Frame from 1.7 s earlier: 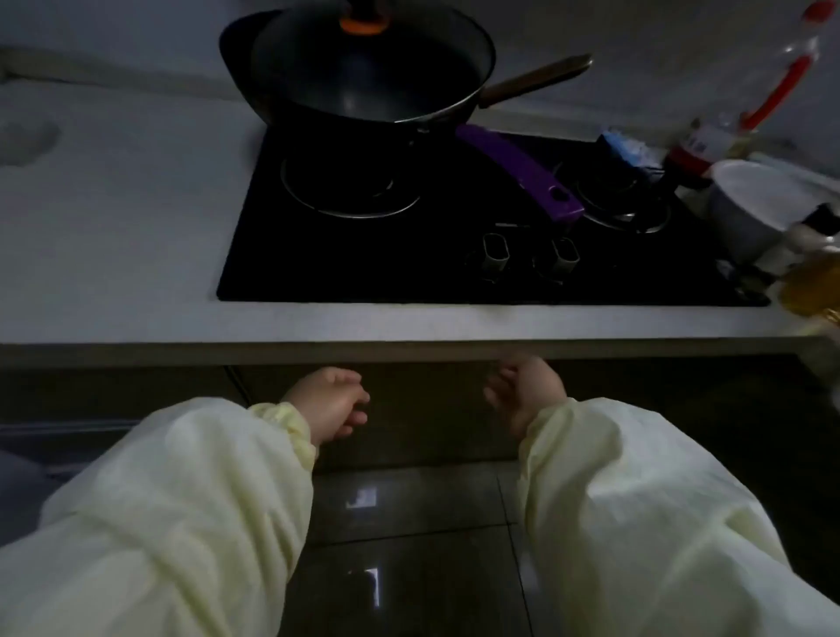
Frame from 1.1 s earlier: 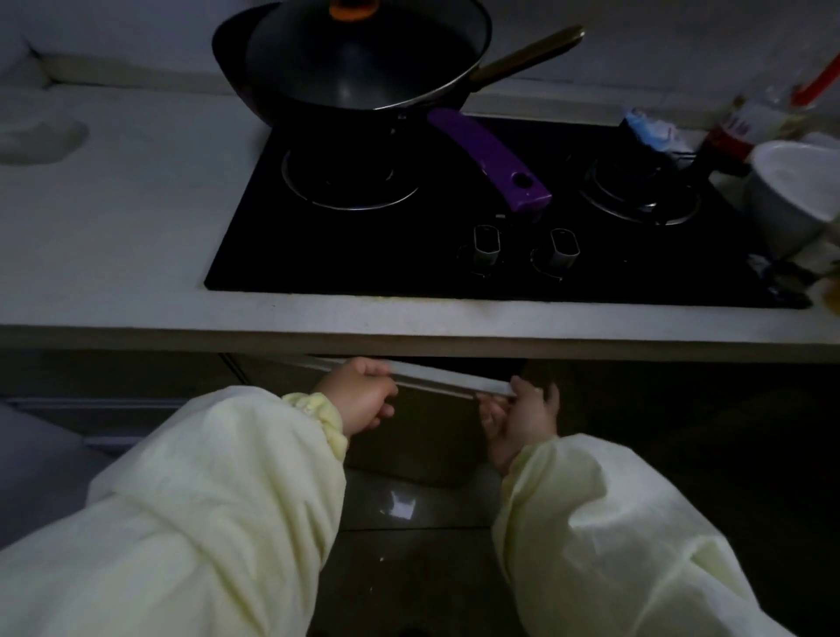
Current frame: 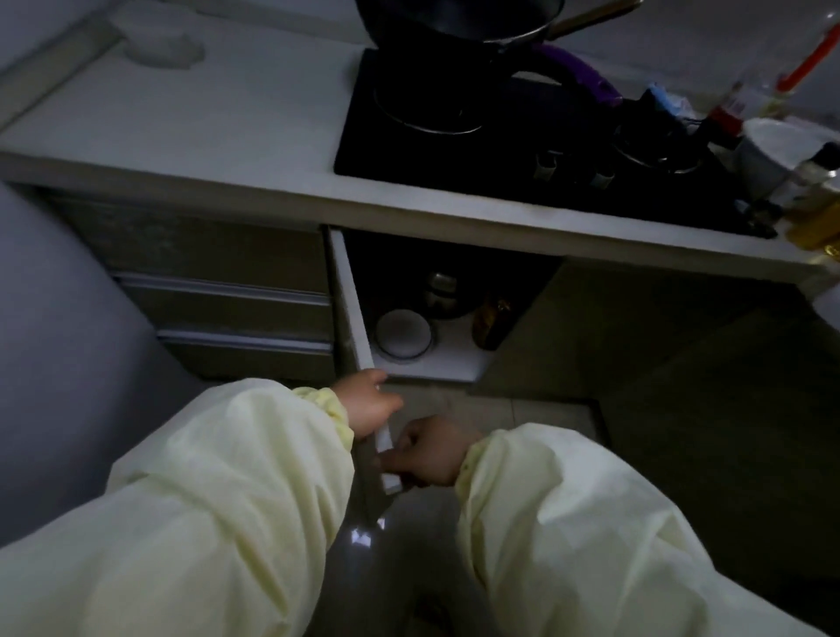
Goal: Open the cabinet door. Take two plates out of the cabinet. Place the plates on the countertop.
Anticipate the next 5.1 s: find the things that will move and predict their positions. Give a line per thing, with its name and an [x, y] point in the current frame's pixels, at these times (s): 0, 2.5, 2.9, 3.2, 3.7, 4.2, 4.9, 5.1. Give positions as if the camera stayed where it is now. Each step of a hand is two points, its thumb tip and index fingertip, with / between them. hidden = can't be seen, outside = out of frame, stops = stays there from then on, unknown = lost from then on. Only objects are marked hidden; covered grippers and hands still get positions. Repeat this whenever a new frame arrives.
dark olive cabinet door: [356, 381] [251, 337] stops
white plate with dark rim: [403, 332] [403, 332] [402, 342] [401, 350] [404, 360] [426, 338] [358, 188] [326, 158]
white plate with floral pattern: hidden [393, 354] [393, 362] [392, 368] [397, 375] [432, 340] [385, 161] [362, 121]
left hand: [400, 397]/[384, 368] [353, 378]/[358, 382] [352, 384]/[357, 387] [354, 387]/[359, 389] [378, 377]/[380, 380] [373, 346]/[373, 372] [264, 206]/[256, 235] [229, 156]/[235, 182]

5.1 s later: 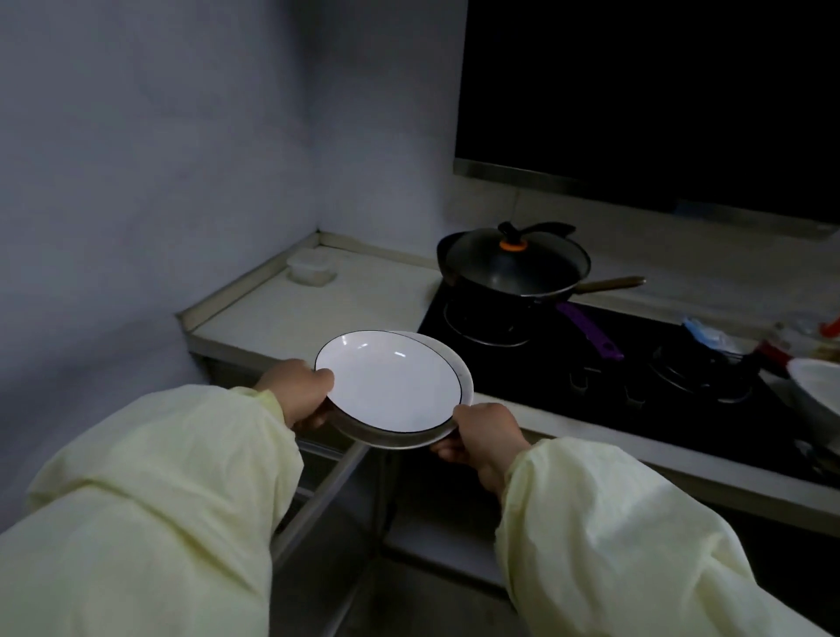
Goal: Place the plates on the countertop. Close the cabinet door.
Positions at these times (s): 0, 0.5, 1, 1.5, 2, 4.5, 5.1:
white plate with dark rim: [387, 380] [300, 295] [260, 301] [276, 304] [279, 306] stops
white plate with floral pattern: [399, 393] [349, 329] [370, 295] [371, 294] [369, 292] [374, 300] [374, 300]
left hand: [324, 380]/[323, 397] [246, 317]/[252, 313] [232, 326]/[229, 326] [257, 335]/[245, 327] [257, 334]/[251, 339] [407, 419]/[405, 416] [402, 402]/[400, 399]
right hand: [460, 418]/[444, 421] [397, 352]/[390, 357] [402, 327]/[393, 327] [395, 324]/[388, 328] [390, 322]/[384, 327] [508, 465]/[503, 463] [489, 461]/[485, 467]

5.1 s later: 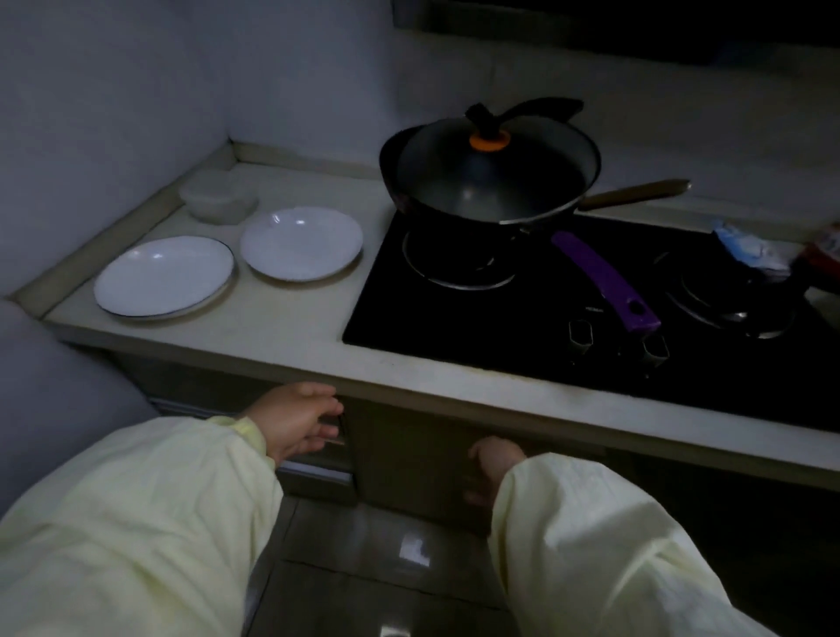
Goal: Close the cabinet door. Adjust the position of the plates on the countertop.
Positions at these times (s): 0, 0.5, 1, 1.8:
white plate with dark rim: [164, 276] [164, 276] [171, 280] [183, 261]
white plate with floral pattern: [302, 243] [302, 243] [293, 240] [314, 260]
left hand: [338, 402]/[340, 389] [167, 338]/[173, 337] [116, 293]/[123, 299] [131, 277]/[135, 277]
right hand: [466, 455]/[462, 457] [337, 322]/[327, 326] [312, 281]/[302, 284] [325, 299]/[330, 294]

